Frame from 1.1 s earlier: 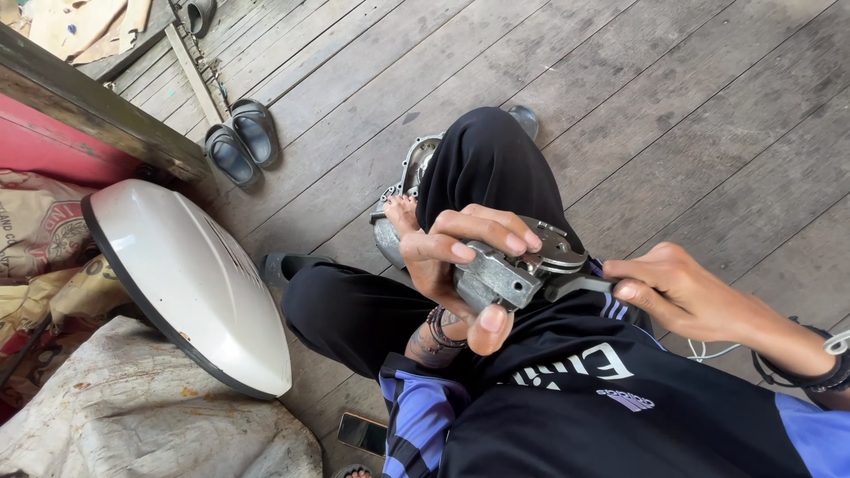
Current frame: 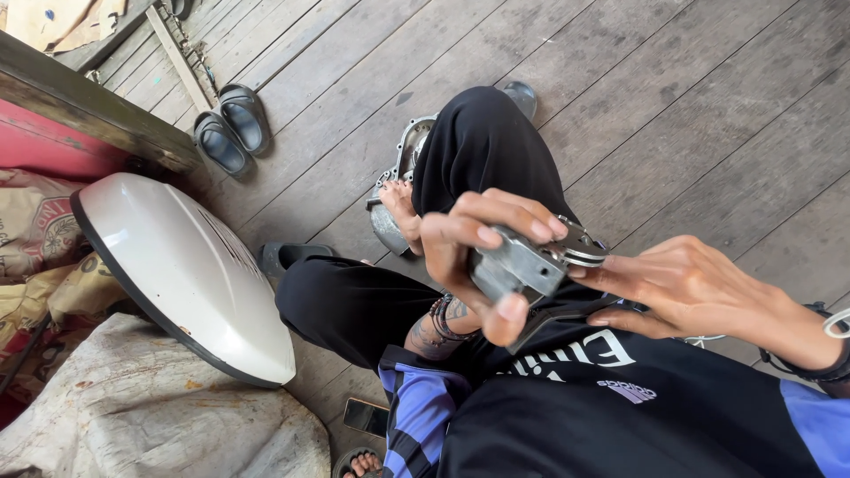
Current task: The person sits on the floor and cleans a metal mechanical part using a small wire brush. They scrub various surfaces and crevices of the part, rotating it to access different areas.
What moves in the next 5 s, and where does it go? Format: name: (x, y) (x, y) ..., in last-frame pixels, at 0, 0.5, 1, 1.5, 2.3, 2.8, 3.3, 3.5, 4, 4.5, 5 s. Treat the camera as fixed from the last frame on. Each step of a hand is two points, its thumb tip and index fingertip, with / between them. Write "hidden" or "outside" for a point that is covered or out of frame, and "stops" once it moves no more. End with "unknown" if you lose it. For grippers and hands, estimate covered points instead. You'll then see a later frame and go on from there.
gray metal mechanical housing: (529, 262) (517, 234) (523, 238) (533, 248) (542, 232) (596, 252) (592, 248) (594, 255) (590, 259) (593, 263) (595, 265)
small black wire brush: (574, 309) (565, 308) (563, 310) (565, 310) (571, 317) (631, 349) (629, 342) (632, 353) (635, 357) (633, 350) (623, 351)
left hand: (517, 295)/(489, 241) (472, 228)/(474, 179) (475, 222)/(486, 177) (510, 244)/(513, 196) (520, 217)/(517, 163) (602, 252)/(602, 174) (598, 238)/(602, 190) (611, 253)/(639, 172) (613, 258)/(631, 198) (617, 269)/(633, 205) (620, 263)/(609, 217)
right hand: (591, 323)/(576, 274) (591, 316)/(580, 269) (591, 318)/(580, 279) (592, 317)/(577, 267) (604, 323)/(604, 275) (641, 300)/(643, 257) (644, 293)/(648, 259) (643, 291)/(646, 265) (640, 295)/(639, 273) (636, 299)/(631, 253) (630, 300)/(631, 273)

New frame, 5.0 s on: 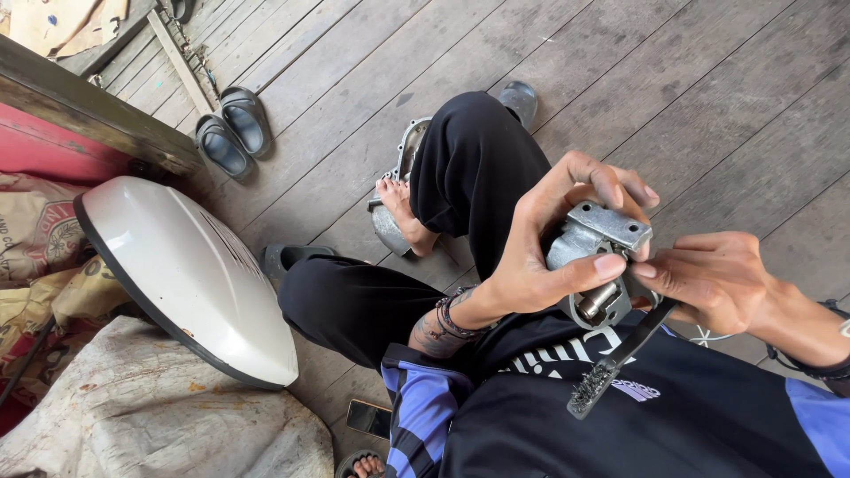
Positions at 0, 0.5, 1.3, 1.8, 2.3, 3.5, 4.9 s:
gray metal mechanical housing: (598, 260) (564, 232) (529, 239) (518, 224) (523, 218) (564, 216) (520, 179)
small black wire brush: (627, 348) (632, 345) (660, 317) (625, 265) (640, 242) (667, 260) (600, 77)
left hand: (622, 257)/(611, 211) (534, 192)/(516, 173) (494, 268)/(465, 243) (492, 274)/(469, 254) (527, 259)/(515, 241) (591, 242)/(594, 230) (447, 161)/(443, 132)
right hand: (634, 296)/(635, 269) (608, 288)/(641, 242) (628, 302)/(641, 243) (667, 285)/(655, 247) (726, 295)/(697, 235) (712, 282)/(691, 252) (587, 137)/(537, 135)

